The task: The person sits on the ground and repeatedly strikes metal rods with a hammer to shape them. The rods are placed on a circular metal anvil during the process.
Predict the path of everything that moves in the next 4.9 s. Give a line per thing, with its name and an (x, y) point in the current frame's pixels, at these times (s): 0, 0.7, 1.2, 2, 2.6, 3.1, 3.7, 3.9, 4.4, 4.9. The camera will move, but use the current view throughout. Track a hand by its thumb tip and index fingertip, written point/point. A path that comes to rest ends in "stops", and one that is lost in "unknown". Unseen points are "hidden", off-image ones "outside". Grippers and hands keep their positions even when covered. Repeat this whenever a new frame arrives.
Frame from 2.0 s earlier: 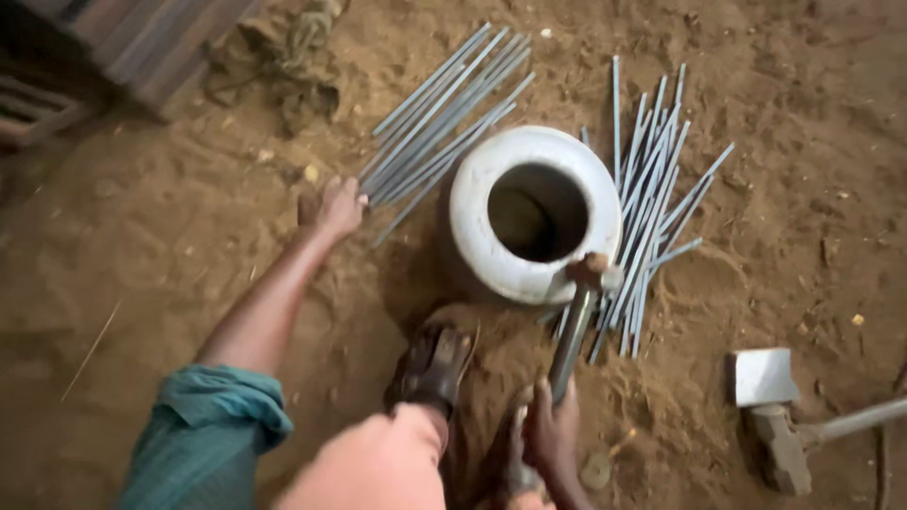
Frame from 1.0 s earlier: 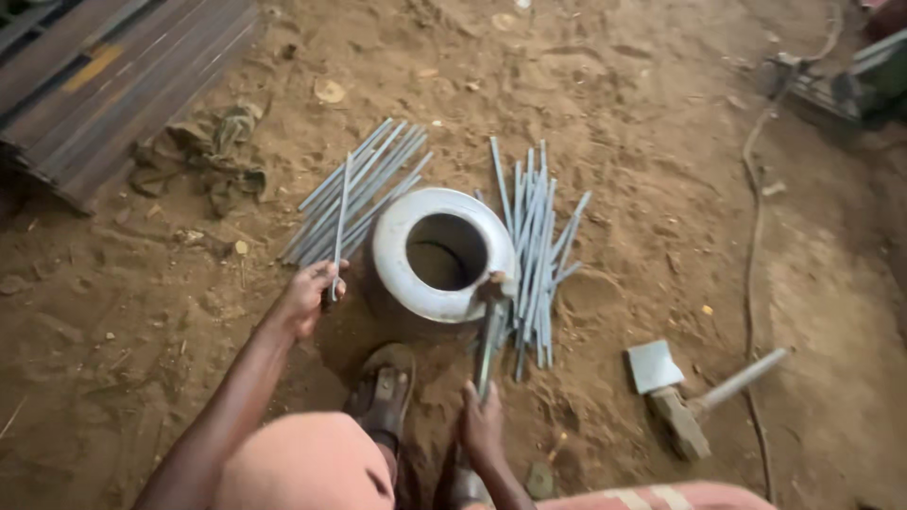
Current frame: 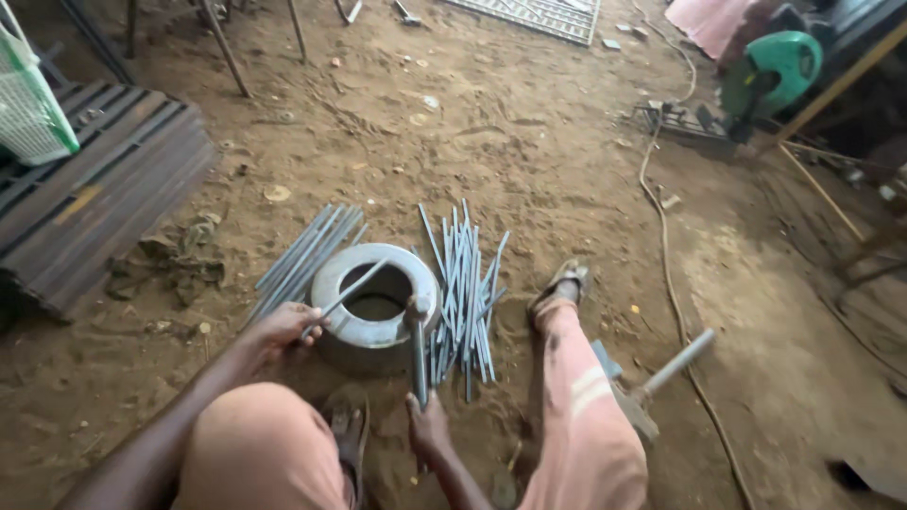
small hammer with steel handle: (418, 361) (415, 373) (425, 351) (486, 409) (472, 426) (470, 424) (425, 250) (404, 236) (425, 205) (398, 247)
thin gray metal rod: (344, 297) (376, 260) (358, 286) (371, 307) (357, 315) (339, 303) (333, 325) (338, 302) (332, 301) (328, 312)
left hand: (321, 309)/(327, 322) (362, 295)/(368, 299) (366, 323)/(379, 325) (345, 261)/(365, 249) (282, 293)/(281, 295) (321, 378)/(322, 372) (338, 345)/(343, 361) (326, 344)/(325, 356) (309, 338)/(306, 349) (311, 341)/(307, 354)
right hand: (409, 393)/(417, 396) (403, 391)/(409, 401) (415, 380)/(415, 392) (489, 423)/(480, 430) (473, 430)/(462, 435) (476, 438)/(467, 449) (423, 288)/(424, 283) (407, 266)/(403, 269) (425, 234)/(424, 241) (406, 267)/(412, 281)

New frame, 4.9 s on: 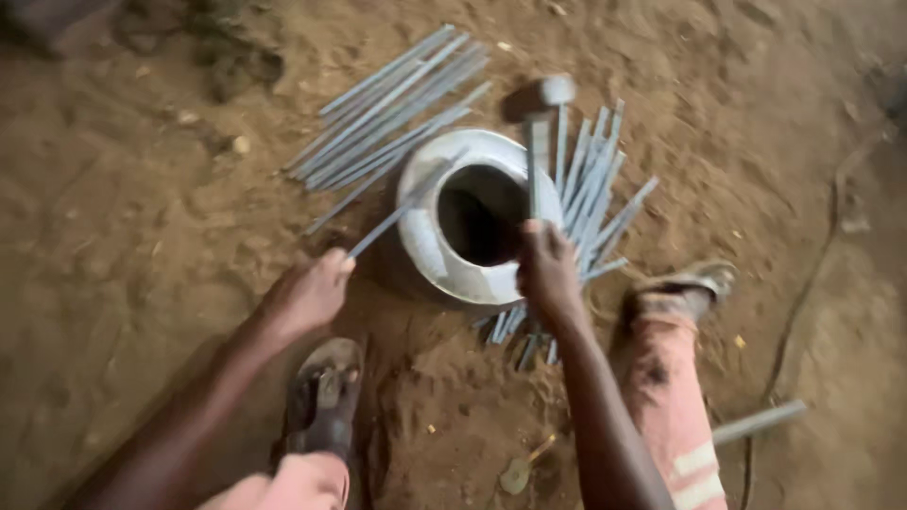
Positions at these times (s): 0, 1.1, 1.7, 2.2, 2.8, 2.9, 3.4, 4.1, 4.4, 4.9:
small hammer with steel handle: (539, 177) (583, 241) (571, 257) (572, 256) (571, 261) (581, 251) (508, 204) (556, 275) (554, 289) (557, 290)
thin gray metal rod: (394, 217) (408, 204) (476, 218) (504, 198) (436, 182) (439, 176) (429, 184) (477, 189) (490, 195) (502, 199)
left hand: (357, 252)/(346, 261) (376, 262)/(389, 282) (464, 247)/(497, 249) (493, 215)/(526, 212) (415, 244)/(415, 257) (412, 238)/(408, 258) (414, 239)/(406, 263) (462, 217)/(477, 244) (482, 220)/(497, 249) (492, 223)/(509, 253)
right hand: (536, 219)/(530, 236) (575, 281)/(571, 291) (560, 284)/(553, 295) (558, 283)/(552, 292) (566, 280)/(543, 287) (577, 276)/(551, 280) (512, 251)/(513, 246) (544, 315)/(542, 324) stops

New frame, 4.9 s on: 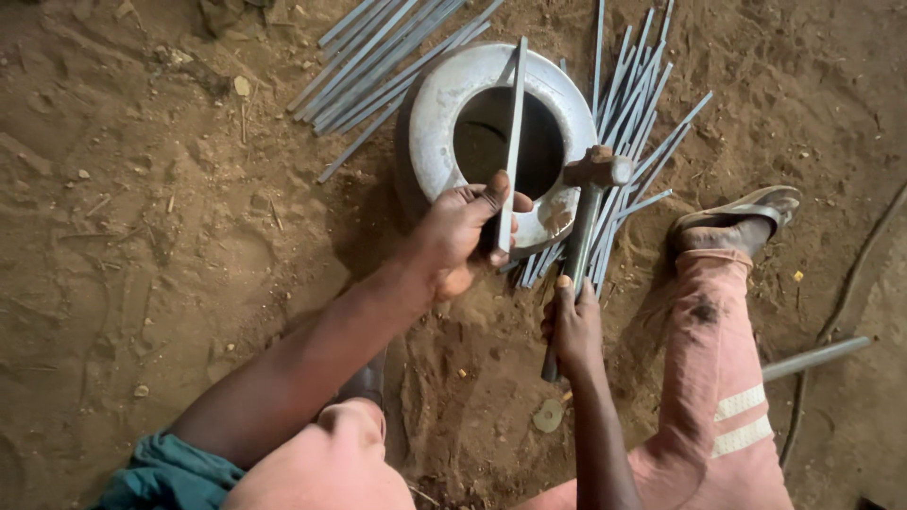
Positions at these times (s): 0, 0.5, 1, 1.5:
small hammer with steel handle: (578, 246) (576, 241) (626, 210) (592, 196)
thin gray metal rod: (513, 146) (507, 155) (481, 137) (476, 136)
left hand: (503, 174)/(523, 206) (494, 208)/(508, 228) (456, 214)/(454, 246) (455, 210)/(451, 242)
right hand: (564, 275)/(560, 287) (562, 272)/(558, 283) (598, 265)/(575, 264) (567, 257)/(562, 263)

